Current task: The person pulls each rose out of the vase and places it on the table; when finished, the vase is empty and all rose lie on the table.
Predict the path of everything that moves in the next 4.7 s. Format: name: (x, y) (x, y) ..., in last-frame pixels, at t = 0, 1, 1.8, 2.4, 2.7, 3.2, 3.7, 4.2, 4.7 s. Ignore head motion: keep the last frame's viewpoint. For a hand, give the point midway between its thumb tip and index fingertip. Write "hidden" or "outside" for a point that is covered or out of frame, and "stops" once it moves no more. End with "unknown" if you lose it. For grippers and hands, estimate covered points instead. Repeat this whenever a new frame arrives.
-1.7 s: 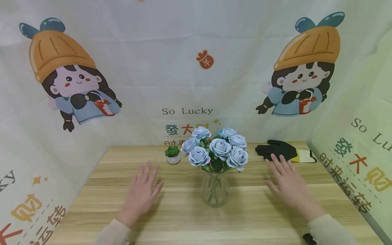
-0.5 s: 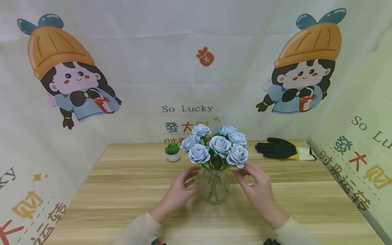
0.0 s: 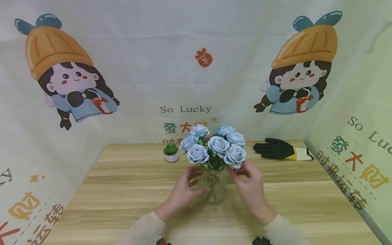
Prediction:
light blue rose: (235, 156) (234, 155) (246, 143) (258, 130) (264, 115) (289, 93) (315, 85) (301, 112) (302, 134)
right hand: (222, 163) (222, 157) (230, 149) (239, 138) (244, 131) (261, 115) (283, 112) (283, 134) (292, 151)

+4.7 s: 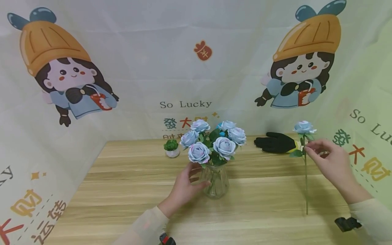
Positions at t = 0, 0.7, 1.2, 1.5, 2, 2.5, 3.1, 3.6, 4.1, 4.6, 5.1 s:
light blue rose: (304, 129) (309, 150) (308, 159) stops
light blue rose: (224, 148) (224, 148) (224, 148) (224, 148) (224, 148) (224, 148) (224, 148) (221, 145) (216, 139) (215, 137) (215, 136)
right hand: (293, 145) (303, 163) (304, 169) (303, 170) (302, 168) (274, 165) (234, 169) (219, 165) (215, 155) (213, 151) (213, 149)

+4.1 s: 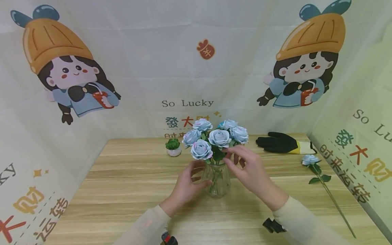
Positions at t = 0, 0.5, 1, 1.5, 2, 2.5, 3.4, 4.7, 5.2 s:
light blue rose: (220, 138) (219, 136) (218, 135) (218, 136) (221, 132) (225, 129) (222, 135) (224, 144) (226, 148)
right hand: (217, 154) (215, 150) (215, 148) (214, 148) (214, 146) (218, 145) (219, 147) (219, 157) (217, 162)

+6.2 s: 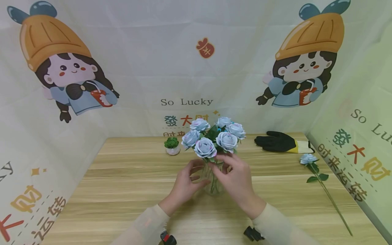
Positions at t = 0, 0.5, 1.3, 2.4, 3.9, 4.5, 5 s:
light blue rose with pink tinge: (205, 148) (204, 145) (209, 142) (211, 143) (222, 123) (255, 91) (283, 74)
right hand: (206, 159) (205, 154) (209, 154) (212, 146) (219, 138) (241, 116) (266, 106)

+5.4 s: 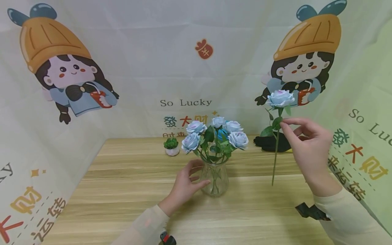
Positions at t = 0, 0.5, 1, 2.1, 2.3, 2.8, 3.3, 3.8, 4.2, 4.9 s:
light blue rose with pink tinge: (281, 99) (285, 126) (286, 144) (286, 159) stops
light blue rose: (238, 140) (238, 140) (238, 140) (238, 140) (238, 140) (238, 140) (238, 140) (238, 140) (236, 139) (228, 137)
right hand: (272, 122) (280, 142) (281, 155) (282, 166) (282, 166) (279, 163) (250, 160) (228, 155) (223, 152) (216, 149)

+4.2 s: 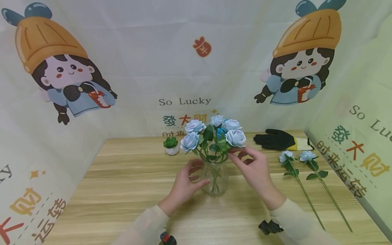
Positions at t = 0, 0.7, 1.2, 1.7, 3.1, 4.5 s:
light blue rose: (235, 138) (228, 136) (225, 136) (229, 130) (232, 119) (271, 88)
right hand: (223, 151) (216, 148) (213, 149) (216, 145) (219, 135) (249, 113)

